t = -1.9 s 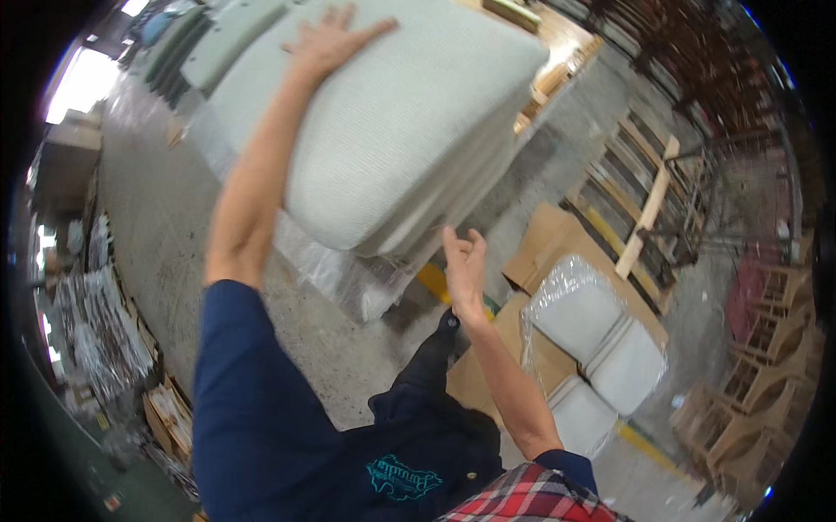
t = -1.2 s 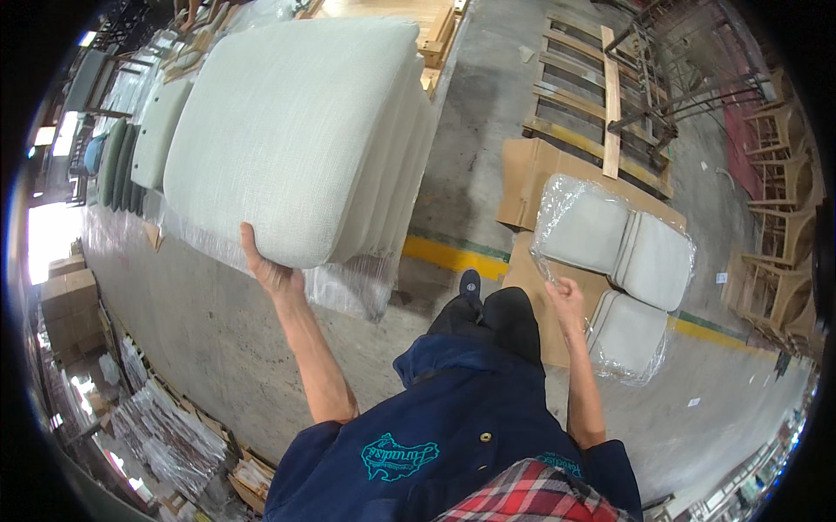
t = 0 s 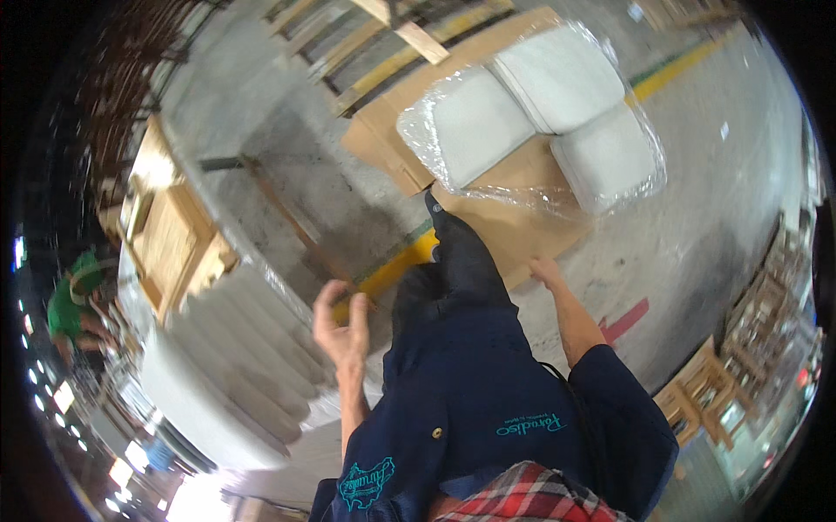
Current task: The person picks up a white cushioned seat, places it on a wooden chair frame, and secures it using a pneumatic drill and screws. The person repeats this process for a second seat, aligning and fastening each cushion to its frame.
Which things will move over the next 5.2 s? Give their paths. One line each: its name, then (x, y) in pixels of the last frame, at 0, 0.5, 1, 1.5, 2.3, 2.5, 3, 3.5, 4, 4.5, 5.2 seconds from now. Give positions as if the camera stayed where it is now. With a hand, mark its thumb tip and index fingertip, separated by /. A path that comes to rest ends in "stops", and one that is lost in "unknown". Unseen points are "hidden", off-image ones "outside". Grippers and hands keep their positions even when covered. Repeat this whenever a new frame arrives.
white seat cushion: (475, 124) (475, 124) (485, 147) (460, 139) (464, 116) (457, 129) (457, 140) (457, 134) (413, 98) (384, 111) (124, 51)
white seat cushion: hidden hidden hidden hidden hidden (469, 171) (469, 171) (502, 193) (473, 136) (478, 138) (561, 132)
clear plastic wrap: (509, 196) (509, 196) (509, 196) (509, 196) (474, 171) (458, 179) (454, 143) stops
left hand: (358, 297)/(337, 282) (410, 270)/(399, 249) (404, 259)/(394, 244) (413, 256)/(400, 245) (425, 153)/(432, 132) (385, 181)/(389, 170) (418, 130)/(392, 133) (421, 143)/(403, 146) (439, 127)/(404, 117) (383, 133)/(368, 132) unknown
right hand: (521, 259)/(527, 264) (520, 168)/(517, 179) (530, 131)/(530, 137) (515, 136)/(524, 145) (510, 111)/(519, 118) (511, 126)/(519, 145) (530, 111)/(536, 118) (528, 148)/(551, 144) (458, 175)/(479, 166) (485, 153)/(503, 151) (596, 181)/(616, 174)

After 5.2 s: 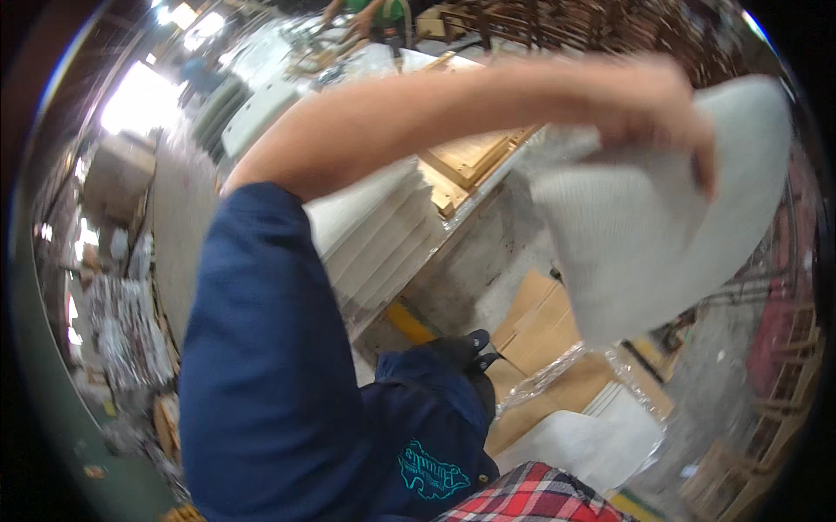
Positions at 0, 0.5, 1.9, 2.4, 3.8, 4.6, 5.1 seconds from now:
white seat cushion: (666, 222) (42, 241) (291, 176) (297, 115) stops
white seat cushion: (568, 448) (564, 379) (588, 220) (591, 132) (538, 2) (501, 76) (382, 121)
right hand: (543, 486)/(553, 496) (565, 421)/(587, 417) (608, 222)/(626, 224) (614, 116)/(624, 115) outside outside/(418, 2) (349, 19)/(344, 52)

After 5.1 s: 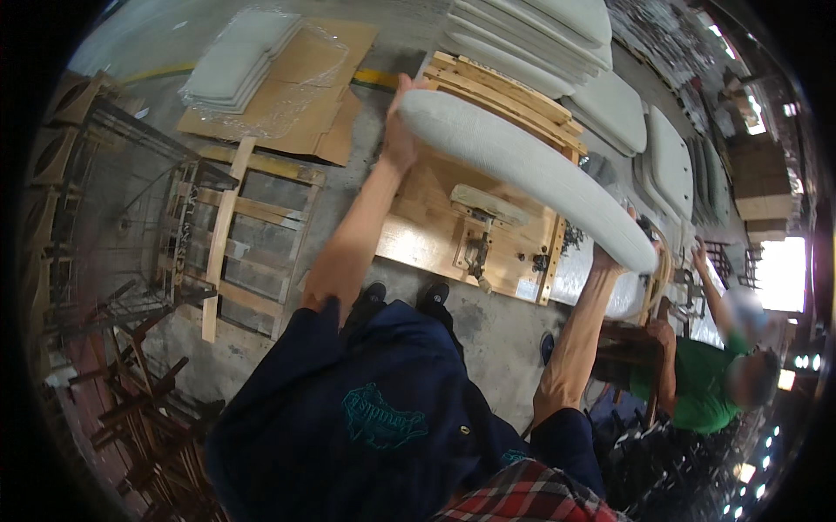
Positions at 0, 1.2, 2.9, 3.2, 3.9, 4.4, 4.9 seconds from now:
white seat cushion: (529, 170) (488, 167) stops
left hand: (395, 81)/(439, 84) (444, 191)/(434, 186) (472, 179)/(465, 148) (463, 183)/(462, 151) (474, 197)/(469, 162) (501, 201)/(493, 165) (505, 200)/(494, 164)
right hand: (656, 244)/(625, 209) (528, 226)/(532, 218) (518, 197)/(530, 179) (519, 192)/(532, 174) (523, 227)/(531, 217) (446, 282)/(458, 265) (447, 285)/(456, 284)

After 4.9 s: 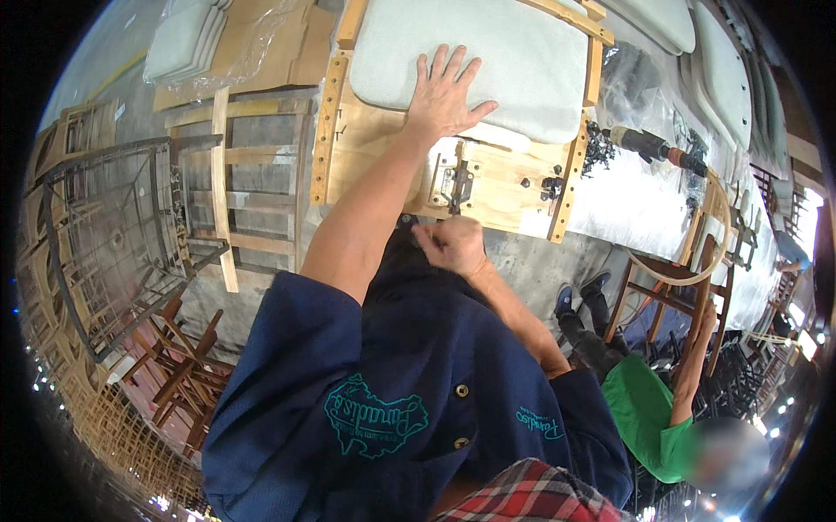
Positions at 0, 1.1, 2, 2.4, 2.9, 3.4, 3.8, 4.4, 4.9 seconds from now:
toggle clamp with padded bar: (457, 183) (459, 163) (459, 180) stops
small black clip: hidden hidden hidden hidden hidden hidden (472, 23) (452, 22) outside
small black clip: hidden hidden hidden hidden hidden hidden (496, 26) (491, 9) (493, 4)
left hand: (495, 105)/(475, 59) (470, 138)/(455, 140) (474, 81)/(450, 44) (473, 85)/(453, 46) (479, 85)/(459, 45) (475, 75)/(456, 40) (465, 29)/(458, 11) (465, 25)/(459, 19) outside
right hand: (418, 230)/(427, 230) (444, 181)/(448, 175) (519, 165)/(534, 147) (539, 190)/(541, 176) (551, 179)/(551, 175) (513, 48)/(510, 42) (515, 48)/(515, 40) (497, 10)/(498, 7) (501, 1)/outside

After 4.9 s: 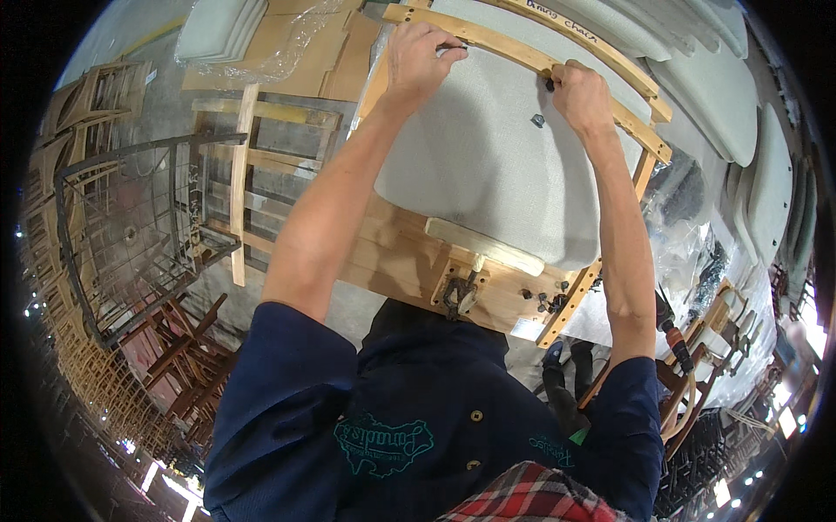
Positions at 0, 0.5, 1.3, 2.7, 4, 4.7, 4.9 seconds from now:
small black clip: (538, 120) (538, 120) (616, 147) (624, 133) stops
left hand: (464, 54)/(456, 48) (466, 47)/(461, 17) (458, 46)/(452, 18) (551, 88)/(550, 55) (544, 77)/(545, 49) (488, 155)/(481, 131) (487, 153)/(479, 130)
right hand: (561, 81)/(556, 77) (558, 109)/(566, 102) (610, 152)/(616, 150) (607, 165)/(610, 163) (586, 240)/(589, 234) (638, 278)/(645, 273) (614, 270)/(623, 259)

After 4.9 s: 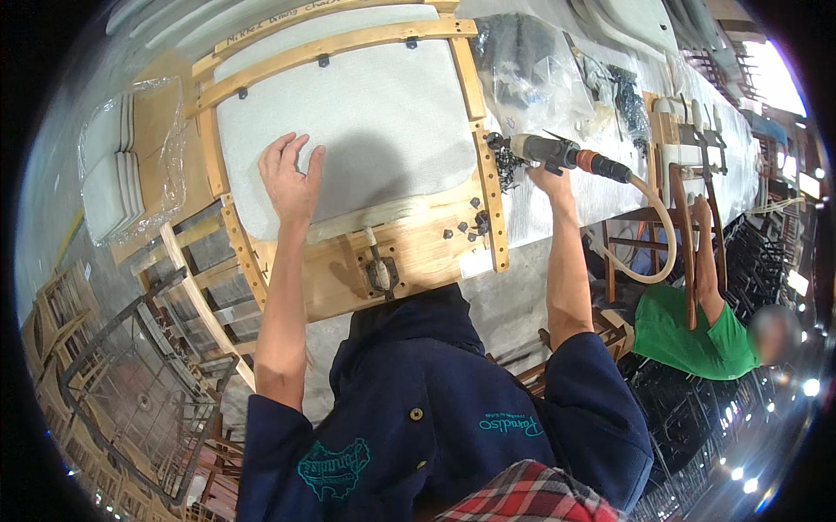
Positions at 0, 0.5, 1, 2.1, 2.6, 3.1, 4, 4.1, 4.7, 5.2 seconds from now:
pneumatic drill: (562, 154) (562, 154) (562, 154) (562, 154) (562, 154) (566, 151) (568, 257) (565, 260) (551, 241) (528, 198)
black screw: hidden hidden hidden (529, 185) (450, 189) (400, 187) (393, 168) (392, 169) (388, 162) (374, 139)
left hand: (323, 149)/(306, 137) (323, 146)/(307, 136) (326, 144)/(311, 135) (323, 142)/(309, 131) (441, 190)/(443, 181) (393, 188)/(401, 189) (379, 169)/(390, 174) (377, 170)/(389, 174) (378, 162)/(392, 159) (359, 142)/(373, 137)
right hand: (531, 160)/(533, 145) (524, 164)/(529, 159) (520, 172)/(522, 171) (528, 189)/(530, 179) (450, 198)/(455, 187) (522, 142)/(551, 133) (557, 169)/(555, 158) (553, 171)/(552, 161) (535, 162)/(545, 139) (535, 134)/(541, 109)

